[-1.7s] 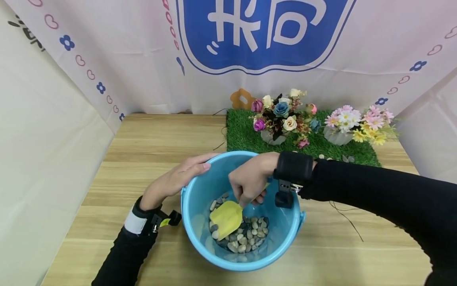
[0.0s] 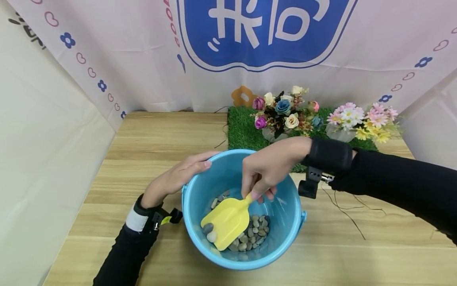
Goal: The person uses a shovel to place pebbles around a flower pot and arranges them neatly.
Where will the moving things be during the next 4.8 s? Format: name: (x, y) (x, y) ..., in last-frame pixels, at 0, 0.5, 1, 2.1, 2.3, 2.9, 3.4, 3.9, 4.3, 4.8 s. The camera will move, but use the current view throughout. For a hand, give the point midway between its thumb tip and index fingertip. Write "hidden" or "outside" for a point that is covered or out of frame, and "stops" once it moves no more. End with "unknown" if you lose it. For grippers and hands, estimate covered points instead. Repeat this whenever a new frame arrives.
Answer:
yellow toy shovel: (233, 217) (239, 210) (260, 174) (297, 145) (295, 155) (296, 165) (293, 167) (291, 164) (293, 162) (303, 168)
scoop of gray and white pebbles: (210, 232) (211, 222) (228, 180) (270, 138) (271, 147) (275, 155) stops
right hand: (247, 203) (254, 198) (275, 170) (307, 149) (303, 159) (298, 172) (293, 173) (289, 167) (291, 165) (302, 172)

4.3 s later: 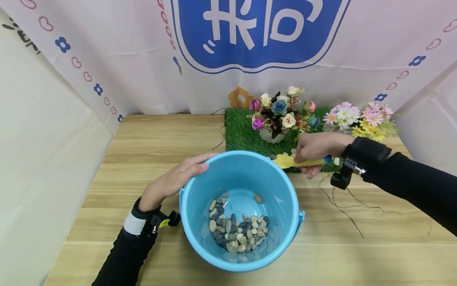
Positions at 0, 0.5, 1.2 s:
yellow toy shovel: (291, 162) (301, 168) (328, 169)
right hand: (289, 165) (299, 172) (331, 177)

